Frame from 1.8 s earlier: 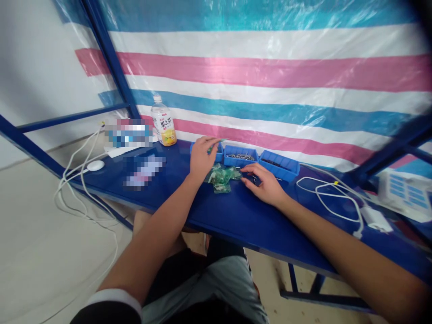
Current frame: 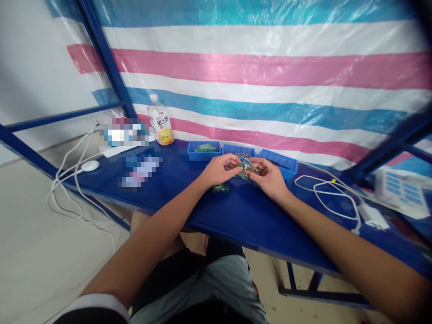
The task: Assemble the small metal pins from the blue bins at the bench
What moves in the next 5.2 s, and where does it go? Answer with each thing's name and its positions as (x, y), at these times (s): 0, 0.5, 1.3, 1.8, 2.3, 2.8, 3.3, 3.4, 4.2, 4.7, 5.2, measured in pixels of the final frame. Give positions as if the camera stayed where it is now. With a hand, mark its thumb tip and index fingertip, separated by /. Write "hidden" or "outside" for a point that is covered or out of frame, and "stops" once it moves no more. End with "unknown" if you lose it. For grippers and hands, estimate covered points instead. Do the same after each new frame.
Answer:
small green plastic packet: (246, 165) (246, 163) (246, 164) (245, 162) (245, 163) (246, 163) (238, 159) (227, 155) hidden hidden hidden
left hand: (243, 171)/(241, 165) (244, 170)/(242, 162) (247, 175)/(249, 164) (243, 168)/(242, 158) (242, 168)/(242, 159) (239, 166)/(244, 164) (237, 161)/(238, 159) (230, 154)/(234, 152) (211, 149)/(206, 146) (214, 149)/(211, 141) (228, 152)/(231, 148)
right hand: (245, 173)/(248, 162) (246, 172)/(249, 160) (251, 165)/(253, 159) (248, 169)/(250, 159) (248, 170)/(252, 162) (252, 167)/(250, 166) (251, 169)/(246, 170) (249, 171)/(244, 172) (234, 191)/(224, 187) (236, 188)/(225, 185) (240, 178)/(231, 173)

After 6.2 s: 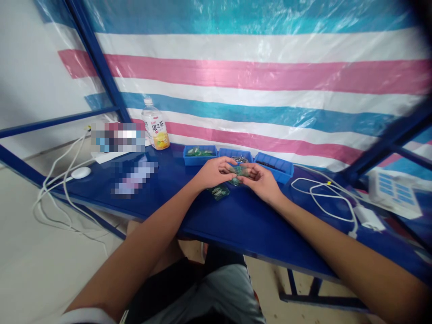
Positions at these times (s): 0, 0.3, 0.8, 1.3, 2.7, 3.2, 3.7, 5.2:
small green plastic packet: (238, 170) (239, 172) (241, 167) (238, 172) (239, 166) (207, 149) (206, 156) hidden
small green plastic packet: (221, 193) (221, 193) (221, 193) (221, 193) (221, 193) (221, 193) (221, 193) (233, 176)
left hand: (236, 178)/(237, 166) (236, 178)/(236, 168) (237, 178)/(238, 164) (233, 174)/(236, 171) (231, 172)/(237, 171) (215, 154)/(212, 144) (211, 155)/(211, 153) (239, 175)/(237, 177)
right hand: (238, 179)/(240, 168) (238, 180)/(238, 170) (240, 177)/(244, 170) (241, 176)/(243, 172) (247, 172)/(244, 173) (242, 178)/(235, 173) (232, 195)/(224, 189) (242, 175)/(242, 176)

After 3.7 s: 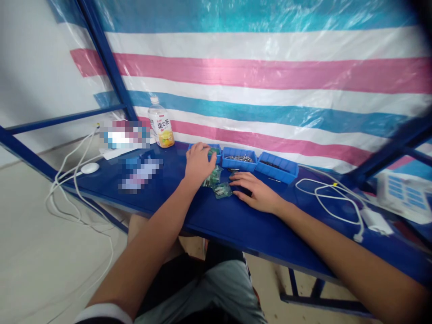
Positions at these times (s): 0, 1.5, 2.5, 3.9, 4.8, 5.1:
small green plastic packet: (223, 191) (237, 175) (239, 170) (249, 167) (241, 171) (243, 170)
left hand: (215, 154)/(215, 151) (242, 174)/(240, 175) (241, 180)/(241, 165) (243, 175)/(241, 165) (242, 175)/(241, 156) (240, 173)/(239, 166)
right hand: (235, 194)/(227, 187) (245, 173)/(245, 175) (242, 175)/(243, 169) (248, 169)/(250, 169) (244, 175)/(244, 171) (247, 171)/(248, 168)

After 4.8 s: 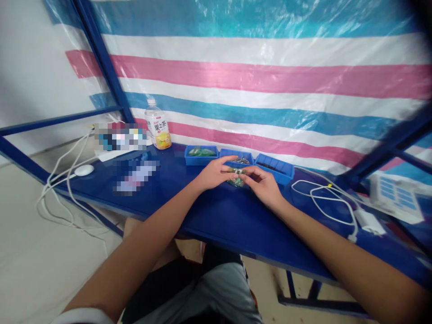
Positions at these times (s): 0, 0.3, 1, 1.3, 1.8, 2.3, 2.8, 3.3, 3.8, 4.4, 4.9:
small green plastic packet: (238, 173) (240, 172) (238, 168) (217, 156) (211, 155) hidden hidden hidden hidden hidden hidden
small green plastic packet: hidden (234, 180) (234, 180) (234, 180) (232, 180) (239, 176) (242, 170) (241, 170) (240, 171) (238, 173) (240, 169)
left hand: (239, 177)/(238, 158) (237, 175)/(236, 168) (241, 178)/(241, 172) (219, 157)/(225, 153) (216, 157)/(212, 152) (218, 160)/(214, 151) (239, 176)/(242, 164) (240, 174)/(240, 163) (239, 175)/(239, 164) (242, 183)/(246, 171) (241, 172)/(239, 172)
right hand: (241, 177)/(241, 173) (244, 173)/(245, 170) (247, 175)/(239, 175) (242, 180)/(234, 178) (237, 189)/(229, 185) (244, 177)/(241, 172) (248, 169)/(247, 167) (241, 179)/(242, 172) (241, 178)/(244, 171) (243, 175)/(247, 164) (242, 176)/(244, 172)

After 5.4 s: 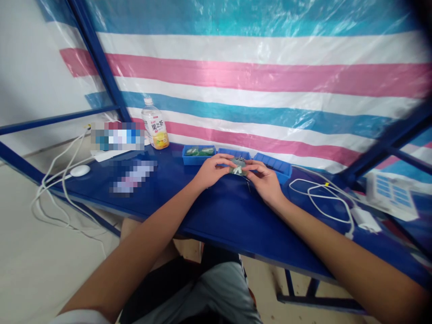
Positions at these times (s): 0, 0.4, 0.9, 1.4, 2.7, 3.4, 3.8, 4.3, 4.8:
small green plastic packet: (238, 167) (234, 168) (208, 151) hidden hidden hidden hidden hidden hidden
small green plastic packet: (207, 177) (207, 177) (207, 177) (207, 177) (235, 175) (239, 172) (240, 170) stops
small green plastic packet: hidden hidden (202, 182) (202, 182) (230, 183) (231, 194) stops
left hand: (232, 169)/(236, 167) (238, 176)/(240, 170) (202, 150)/(210, 145) (213, 155)/(213, 154) (230, 174)/(234, 170) (235, 175)/(235, 175) (236, 178)/(236, 168) stops
right hand: (244, 172)/(244, 171) (243, 173)/(239, 174) (230, 196)/(221, 192) (230, 196)/(221, 189) (234, 182)/(236, 170) (237, 177)/(241, 163) (238, 177)/(241, 161) (239, 177)/(241, 166) (240, 175)/(243, 166)

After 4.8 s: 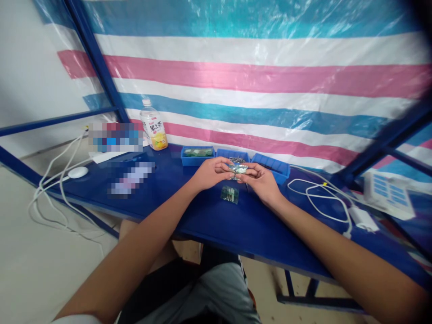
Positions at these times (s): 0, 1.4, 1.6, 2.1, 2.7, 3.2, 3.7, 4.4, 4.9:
small green plastic packet: (238, 167) (242, 168) (233, 170) (234, 171) (240, 170) (238, 171) (235, 168) (229, 167) (200, 152)
left hand: (234, 177)/(233, 167) (235, 174)/(233, 167) (238, 178)/(238, 169) (236, 177)/(238, 165) (234, 175)/(235, 167) (235, 174)/(234, 170) (229, 172)/(233, 169) (233, 172)/(235, 170) (199, 154)/(202, 150)
right hand: (238, 176)/(241, 167) (242, 170)/(249, 170) (236, 178)/(240, 170) (239, 174)/(239, 166) (243, 169)/(246, 171) (238, 176)/(238, 170) (241, 173)/(241, 171) (241, 172)/(236, 170) (226, 203)/(220, 193)

